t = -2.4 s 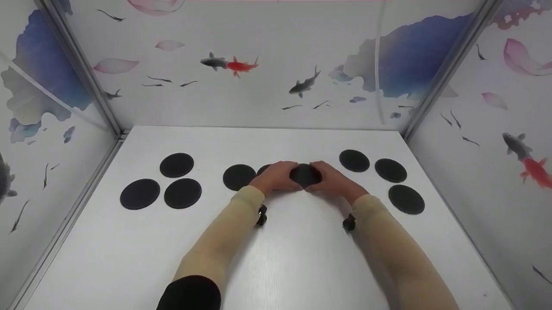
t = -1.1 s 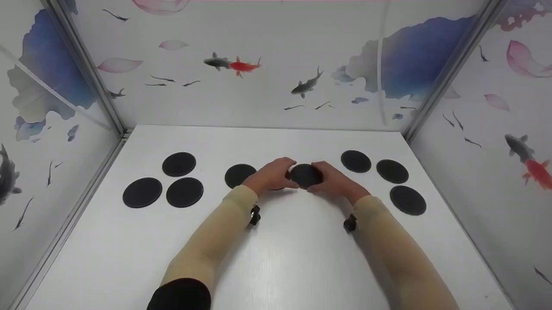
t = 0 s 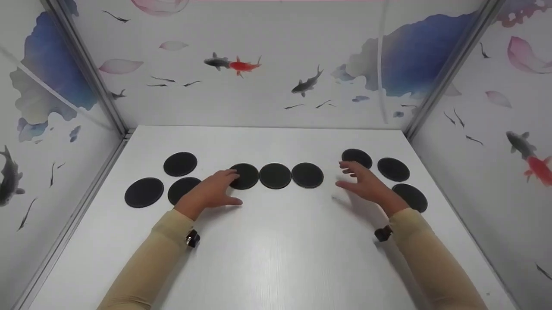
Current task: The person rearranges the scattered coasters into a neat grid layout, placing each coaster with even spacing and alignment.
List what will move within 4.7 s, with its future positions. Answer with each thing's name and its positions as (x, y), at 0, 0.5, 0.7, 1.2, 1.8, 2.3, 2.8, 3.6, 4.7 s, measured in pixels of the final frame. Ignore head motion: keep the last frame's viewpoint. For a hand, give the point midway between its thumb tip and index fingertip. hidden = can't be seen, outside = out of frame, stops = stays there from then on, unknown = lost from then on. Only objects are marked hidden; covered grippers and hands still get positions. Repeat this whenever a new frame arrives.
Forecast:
round black coaster: (410, 198) (410, 198) (410, 198) (410, 198) (408, 197) (408, 196) (408, 196) (398, 190) (343, 190)
right hand: (341, 174) (356, 179) (358, 179) (369, 181) (402, 192) (406, 197) (406, 197) (396, 192) (344, 192)

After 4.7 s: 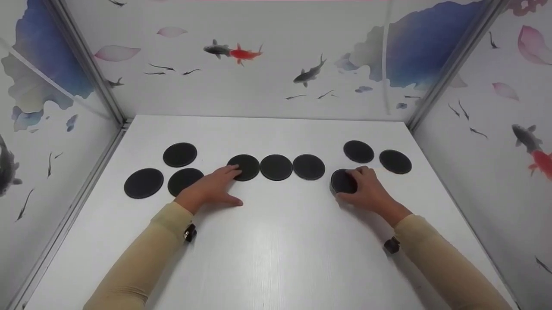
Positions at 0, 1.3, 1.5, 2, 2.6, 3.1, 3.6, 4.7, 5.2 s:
round black coaster: (345, 183) (317, 194) stops
right hand: (346, 184) (317, 196) (316, 195) (314, 195) (313, 196) (313, 196) (313, 196) (313, 196) (330, 180)

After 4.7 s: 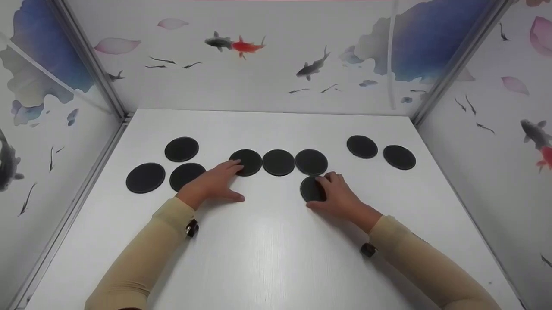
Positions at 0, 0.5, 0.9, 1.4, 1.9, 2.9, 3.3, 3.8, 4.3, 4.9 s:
round black coaster: (399, 157) (399, 157) (399, 157) (399, 157) (399, 156) (398, 155) (398, 156) (395, 152) (381, 150) (356, 151)
right hand: (315, 191) (332, 175) (379, 157) (406, 154) (401, 156) (398, 157) (398, 157) (395, 155) (382, 152) (357, 154)

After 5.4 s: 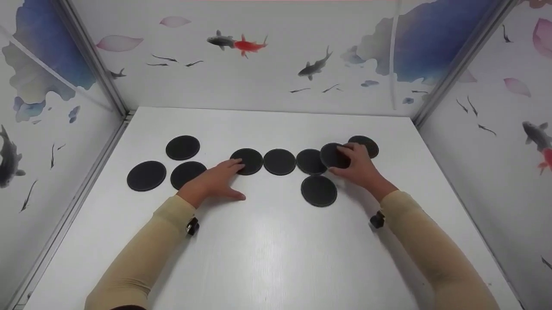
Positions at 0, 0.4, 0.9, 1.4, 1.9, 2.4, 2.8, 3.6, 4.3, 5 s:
round black coaster: (336, 156) (323, 161) (310, 169) (294, 176) (286, 182) (283, 184) (281, 189) stops
right hand: (337, 159) (326, 165) (311, 171) (296, 179) (288, 184) (285, 186) (283, 191) stops

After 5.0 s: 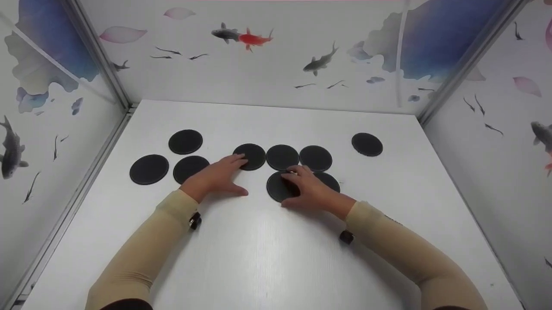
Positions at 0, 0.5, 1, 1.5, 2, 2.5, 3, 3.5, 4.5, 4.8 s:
left hand: (252, 177) (252, 177) (252, 177) (252, 177) (252, 177) (240, 167) (207, 165) (205, 172) stops
right hand: (286, 189) (308, 177) (319, 176) stops

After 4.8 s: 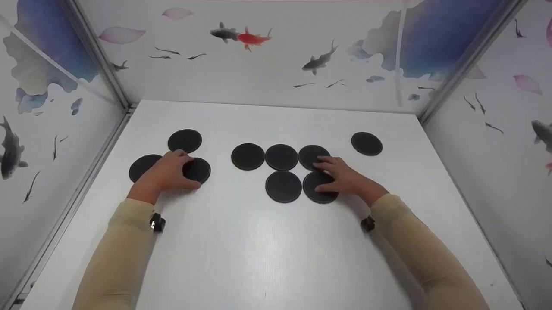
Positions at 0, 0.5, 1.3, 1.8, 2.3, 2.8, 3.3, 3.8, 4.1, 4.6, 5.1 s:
round black coaster: (194, 171) (200, 172) (217, 176) (229, 181) (239, 184) (246, 186) stops
left hand: (202, 173) (207, 174) (225, 179) (237, 184) (247, 186) (255, 187) stops

